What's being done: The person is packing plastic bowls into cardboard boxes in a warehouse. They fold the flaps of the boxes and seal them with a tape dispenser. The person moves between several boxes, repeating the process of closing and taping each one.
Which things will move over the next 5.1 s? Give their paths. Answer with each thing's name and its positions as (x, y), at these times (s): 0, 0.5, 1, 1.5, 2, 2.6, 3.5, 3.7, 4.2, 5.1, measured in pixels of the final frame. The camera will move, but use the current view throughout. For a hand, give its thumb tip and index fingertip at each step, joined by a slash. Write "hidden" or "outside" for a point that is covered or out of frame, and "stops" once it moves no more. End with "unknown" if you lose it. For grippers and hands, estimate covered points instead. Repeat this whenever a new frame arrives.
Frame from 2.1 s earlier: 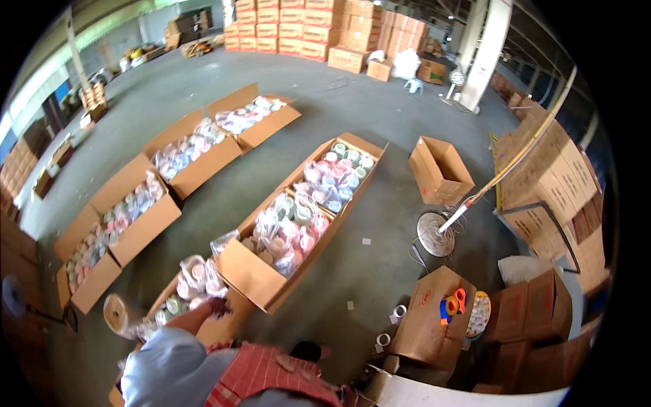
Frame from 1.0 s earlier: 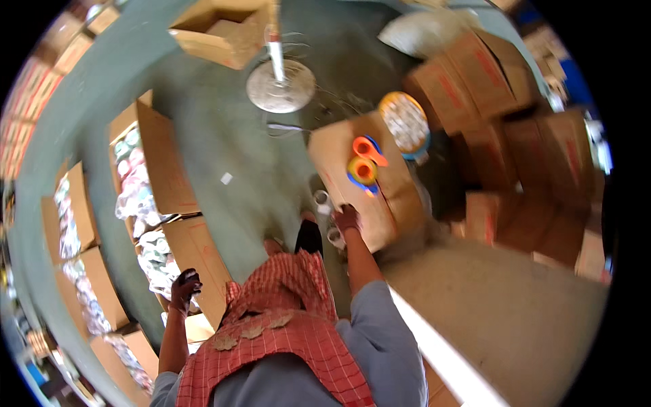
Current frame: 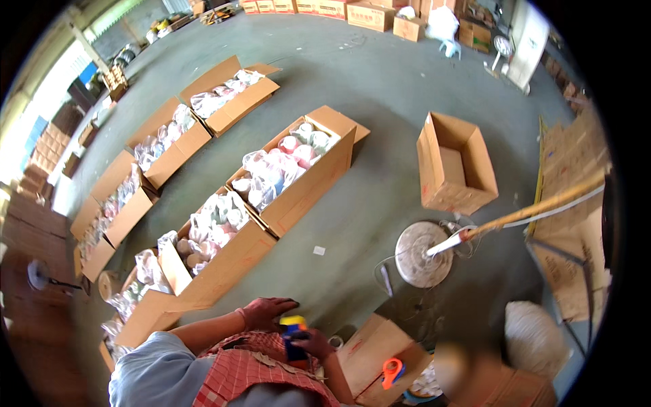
blue and yellow tape dispenser: (295, 338) (302, 227) (337, 143) (341, 102) (341, 72) (352, 90) (357, 73) (357, 69) (346, 74) (310, 132)
cardboard box of bagged plasticware: (295, 168) (295, 168) (295, 168) (295, 168) (295, 168) (295, 168) (295, 168) (295, 168) (299, 180) (295, 186)
left hand: (284, 329)/(297, 304) (298, 261)/(314, 231) (372, 156)/(377, 148) (347, 116)/(332, 119) (343, 83)/(330, 90) (355, 101)/(352, 117) (366, 73)/(368, 78) (364, 69)/(366, 74) (354, 68)/(354, 72) (312, 130)/(318, 136)
right hand: (299, 344)/(298, 337) (304, 254)/(304, 253) (375, 156)/(370, 158) (390, 84)/(385, 86) (394, 78)/(394, 82) (344, 45)/(345, 47) (277, 82)/(278, 84) (298, 95)/(299, 98) (320, 122)/(321, 122) (268, 165)/(267, 167)

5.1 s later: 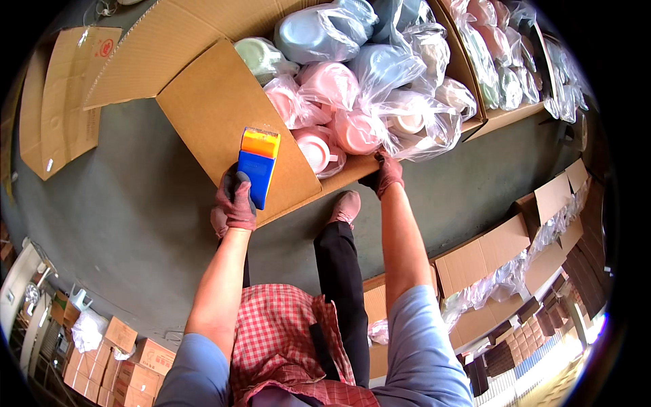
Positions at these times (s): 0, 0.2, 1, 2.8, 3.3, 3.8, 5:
blue and yellow tape dispenser: (256, 168) (258, 171) (167, 182) (163, 168) (256, 238) (277, 204) (291, 153)
cardboard box of bagged plasticware: (336, 102) (340, 101) (298, 133) (272, 162) (278, 139) (268, 142) (279, 144)
left hand: (250, 178)/(243, 161) (248, 185)/(240, 169) (160, 194)/(161, 194) (148, 172)/(143, 169) (214, 261)/(216, 215) (263, 217)/(258, 194) (271, 166)/(264, 154)
right hand: (382, 155)/(383, 157) (375, 169)/(381, 164) (417, 216)/(402, 216) (411, 266)/(397, 262) (405, 158)/(393, 157) (462, 102)/(454, 84) (392, 135)/(422, 115)

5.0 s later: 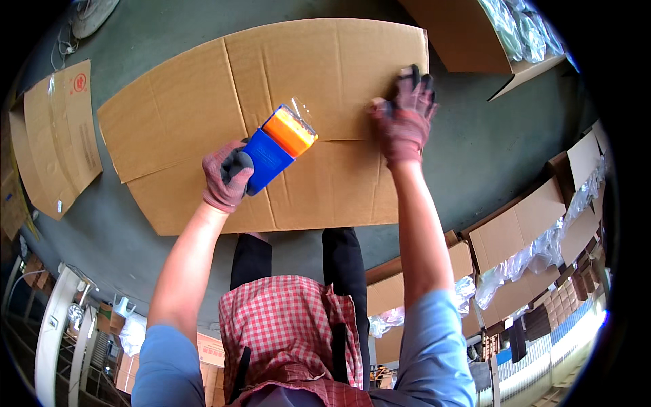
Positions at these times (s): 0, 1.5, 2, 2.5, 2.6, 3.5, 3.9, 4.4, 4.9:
blue and yellow tape dispenser: (275, 148) (380, 147) (352, 160) (120, 201) (133, 186) (150, 165) (149, 214) (200, 259) (375, 228)
cardboard box of bagged plasticware: (275, 132) (264, 125) (283, 137) (302, 132) (308, 130) (293, 133) (249, 113) (227, 99) (227, 99)
left hand: (253, 168)/(247, 155) (374, 157)/(363, 129) (339, 189)/(323, 158) (119, 215)/(107, 200) (137, 200)/(125, 187) (133, 178)/(136, 172) (122, 225)/(135, 214) (163, 287)/(176, 259) (340, 262)/(339, 231)
right hand: (388, 101)/(419, 71) (401, 127)/(394, 125) (447, 157)/(452, 149) (249, 145)/(255, 111) (256, 143)/(261, 109) (285, 170)/(281, 139) (430, 167)/(432, 159) (453, 89)/(446, 85) (447, 36)/(434, 41)

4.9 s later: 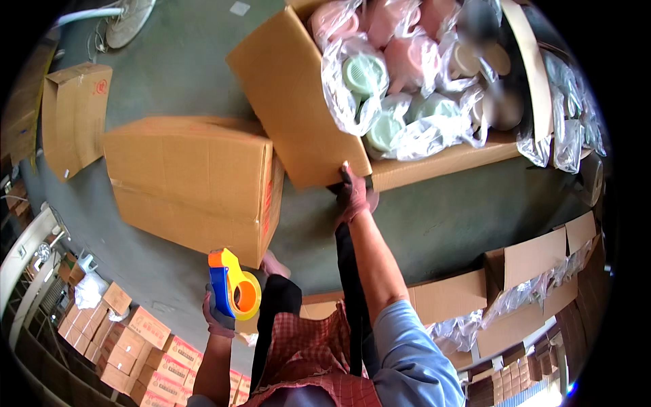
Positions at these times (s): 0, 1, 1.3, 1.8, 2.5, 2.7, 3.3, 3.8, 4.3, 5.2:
blue and yellow tape dispenser: (233, 286) (386, 84) (382, 82) (323, 6) (442, 44) (453, 63) (452, 64) (460, 117) (452, 126) (444, 126)
cardboard box of bagged plasticware: (407, 86) (441, 89) (473, 96) (447, 79) (471, 68) (476, 70) (469, 78) (458, 124) (441, 126) (429, 114)
left hand: (205, 295)/(213, 280) (378, 79)/(368, 76) (371, 78)/(363, 78) outside (431, 35)/(429, 41) (449, 63)/(440, 64) (445, 57)/(438, 61) (453, 113)/(444, 114) (443, 128)/(433, 125) (441, 134)/(422, 129)
right hand: (346, 163)/(341, 163) (439, 196)/(430, 183) (487, 250)/(474, 225) (468, 113)/(462, 119) (456, 105)/(447, 111) (468, 109)/(462, 114) (547, 119)/(548, 124) (525, 199)/(526, 196) (525, 84)/(530, 77) (474, 104)/(462, 111)

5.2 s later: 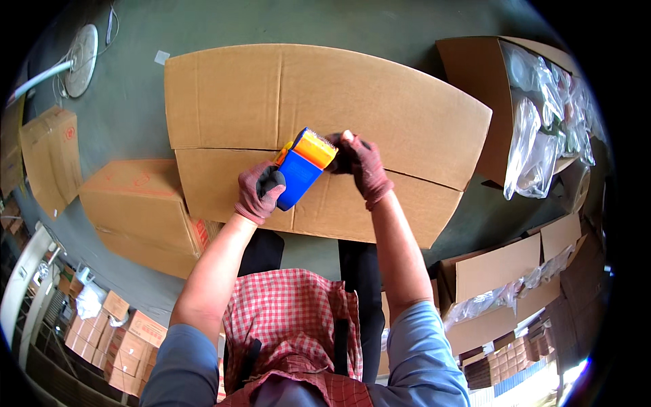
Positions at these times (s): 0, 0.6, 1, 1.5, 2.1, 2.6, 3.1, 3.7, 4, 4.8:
blue and yellow tape dispenser: (302, 168) (355, 180) (429, 198) (422, 199) (286, 187) (155, 172) (189, 164) (199, 138) (195, 132) (260, 240)
cardboard box of bagged plasticware: (315, 137) (348, 139) (348, 139) (362, 144) (363, 171) (339, 156) (353, 158) (323, 141) (334, 148) (335, 185)
left hand: (287, 185)/(276, 176) (339, 190)/(332, 164) (432, 202)/(416, 178) (421, 205)/(407, 179) (269, 212)/(264, 167) (152, 185)/(140, 167) (183, 155)/(181, 162) (183, 143)/(185, 143) (177, 133)/(178, 130) (253, 242)/(247, 238)
right hand: (347, 129)/(335, 139) (413, 174)/(406, 183) (466, 186)/(462, 188) (445, 176)/(431, 174) (472, 203)/(478, 194) (336, 159)/(354, 129) (320, 162)/(338, 131) (423, 197)/(440, 177) (420, 209)/(434, 210) (375, 250)/(378, 242)

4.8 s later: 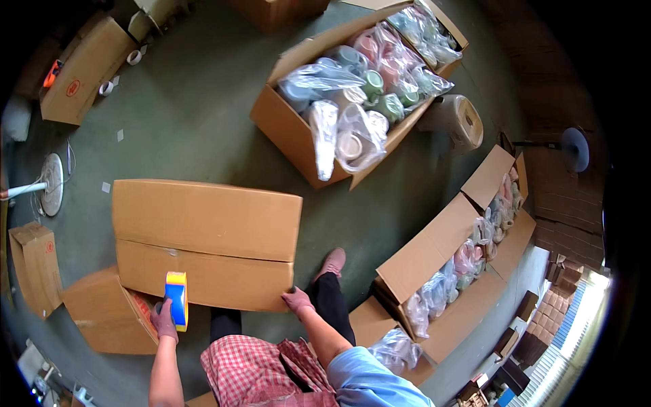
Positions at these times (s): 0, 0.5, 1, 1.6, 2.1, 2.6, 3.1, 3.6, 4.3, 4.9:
blue and yellow tape dispenser: (177, 300) (283, 285) (296, 259) (455, 108) (492, 102) (465, 96) (485, 65) (500, 98) (504, 64) (502, 34)
cardboard box of bagged plasticware: (203, 244) (205, 231) (205, 231) (205, 231) (205, 231) (205, 231) (205, 231) (205, 231) (205, 231) hidden
open cardboard box of bagged plasticware: (427, 36) (427, 36) (427, 36) (427, 36) (427, 36) (427, 36) (427, 36) (427, 36) (427, 36) (414, 28)
left hand: (170, 300)/(169, 301) (276, 282)/(265, 284) (298, 257)/(264, 247) (464, 106)/(440, 90) (499, 101)/(484, 92) (471, 91)/(457, 87) (487, 58)/(478, 65) (500, 93)/(497, 103) (505, 63)/(504, 68) (505, 37)/(504, 38)
right hand: (283, 291)/(288, 285) (424, 306)/(423, 308) (454, 282)/(449, 284) (470, 258)/(467, 260) (510, 216)/(504, 219) (528, 144)/(526, 145) (514, 93)/(513, 93) (484, 24)/(482, 24) outside outside

